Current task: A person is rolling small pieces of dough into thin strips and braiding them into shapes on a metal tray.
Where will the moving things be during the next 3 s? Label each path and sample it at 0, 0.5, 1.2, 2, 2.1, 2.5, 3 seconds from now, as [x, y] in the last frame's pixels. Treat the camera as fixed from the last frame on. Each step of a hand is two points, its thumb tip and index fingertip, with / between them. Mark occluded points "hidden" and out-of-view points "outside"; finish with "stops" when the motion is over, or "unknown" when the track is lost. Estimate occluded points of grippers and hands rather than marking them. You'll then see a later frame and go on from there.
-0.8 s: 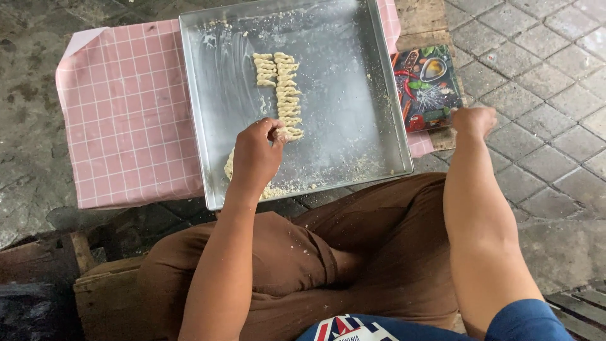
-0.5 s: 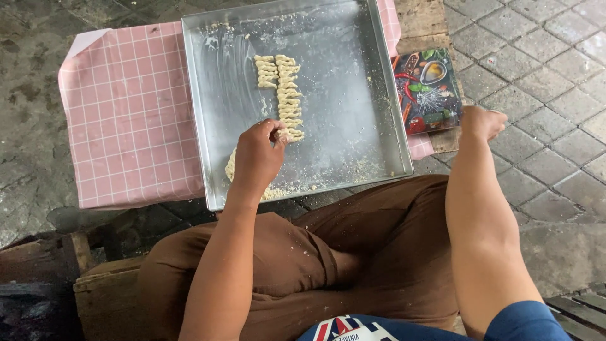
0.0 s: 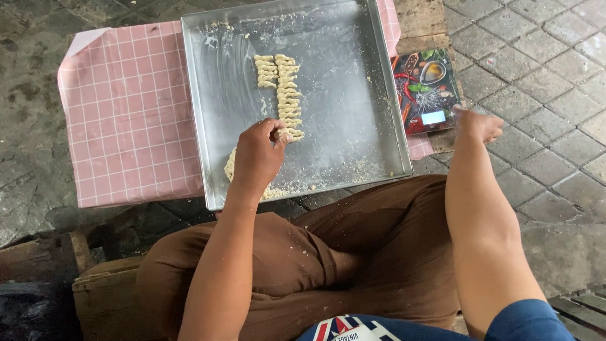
small piece of dough: hidden hidden [365, 117] [367, 116] [367, 121] [394, 108] [423, 93]
right hand: [459, 105]/[493, 120] [457, 75]/[450, 85] [369, 115]/[364, 110] [369, 115]/[362, 112] [369, 117]/[363, 112] [410, 100]/[409, 95] [415, 105]/[393, 96]

